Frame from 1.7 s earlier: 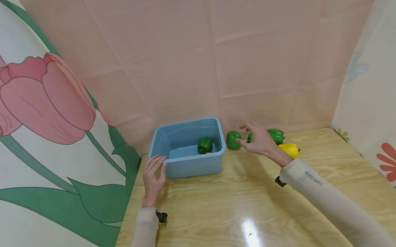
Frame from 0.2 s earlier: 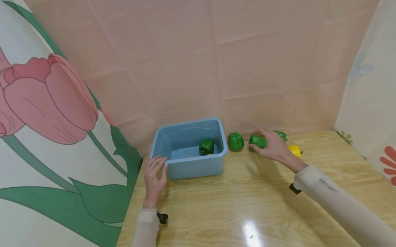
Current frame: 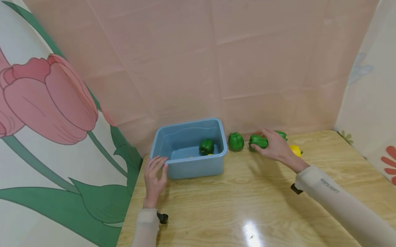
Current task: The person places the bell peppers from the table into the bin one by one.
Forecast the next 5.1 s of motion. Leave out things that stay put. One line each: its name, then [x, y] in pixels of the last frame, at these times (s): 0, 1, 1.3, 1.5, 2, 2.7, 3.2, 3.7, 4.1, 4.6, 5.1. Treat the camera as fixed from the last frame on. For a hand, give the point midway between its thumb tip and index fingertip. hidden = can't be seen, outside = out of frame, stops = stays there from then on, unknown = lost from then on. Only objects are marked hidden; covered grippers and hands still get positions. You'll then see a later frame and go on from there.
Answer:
right hand: [261, 140] [270, 144] [273, 145] [275, 145] [281, 145] [285, 146] [287, 148] [288, 152] stops

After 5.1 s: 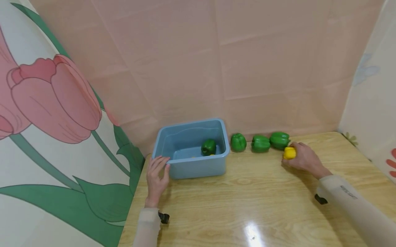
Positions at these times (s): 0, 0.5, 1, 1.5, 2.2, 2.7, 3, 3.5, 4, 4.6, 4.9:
yellow bell pepper: [290, 153] [290, 152] [288, 150] [285, 148] [281, 146] [280, 146] [278, 145] [271, 141] [266, 139] [261, 136] [259, 134]
right hand: [294, 154] [293, 153] [292, 151] [288, 149] [285, 147] [282, 146] [280, 146] [274, 143] [268, 140] [264, 137] [261, 135]

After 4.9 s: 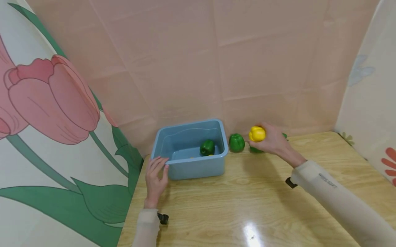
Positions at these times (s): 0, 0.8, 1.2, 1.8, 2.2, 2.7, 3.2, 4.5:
yellow bell pepper: [257, 134] [253, 133] [250, 131] [242, 130] [238, 127] [233, 126] [226, 126] [210, 127]
right hand: [260, 135] [255, 134] [252, 133] [244, 131] [240, 129] [235, 128] [228, 128] [212, 129]

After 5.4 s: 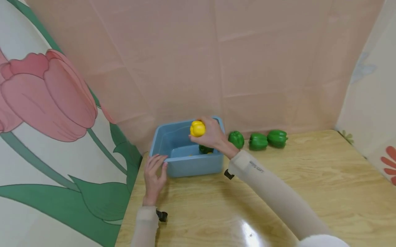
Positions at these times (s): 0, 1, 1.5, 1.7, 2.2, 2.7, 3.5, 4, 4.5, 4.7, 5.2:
yellow bell pepper: [198, 128] [195, 131] [212, 147] stops
right hand: [200, 130] [195, 133] [193, 132] [195, 132] [200, 130] [204, 130] [213, 128] [218, 128] [224, 125] [226, 125] [231, 125]

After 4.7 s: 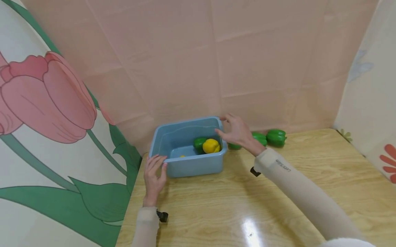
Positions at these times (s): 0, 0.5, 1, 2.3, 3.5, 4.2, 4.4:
right hand: [225, 125] [230, 124] [235, 125] [247, 128] [251, 135] [253, 137] [254, 138]

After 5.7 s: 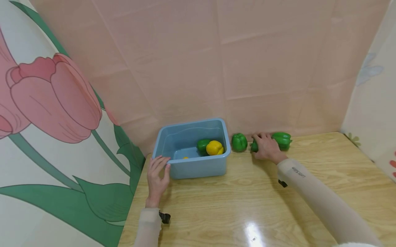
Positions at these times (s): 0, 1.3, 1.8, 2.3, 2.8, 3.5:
green bell pepper: [256, 145] [256, 147] [257, 145] [255, 143] [252, 141] [250, 134]
right hand: [260, 144] [261, 149] [262, 147] [259, 144] [257, 143] [255, 135]

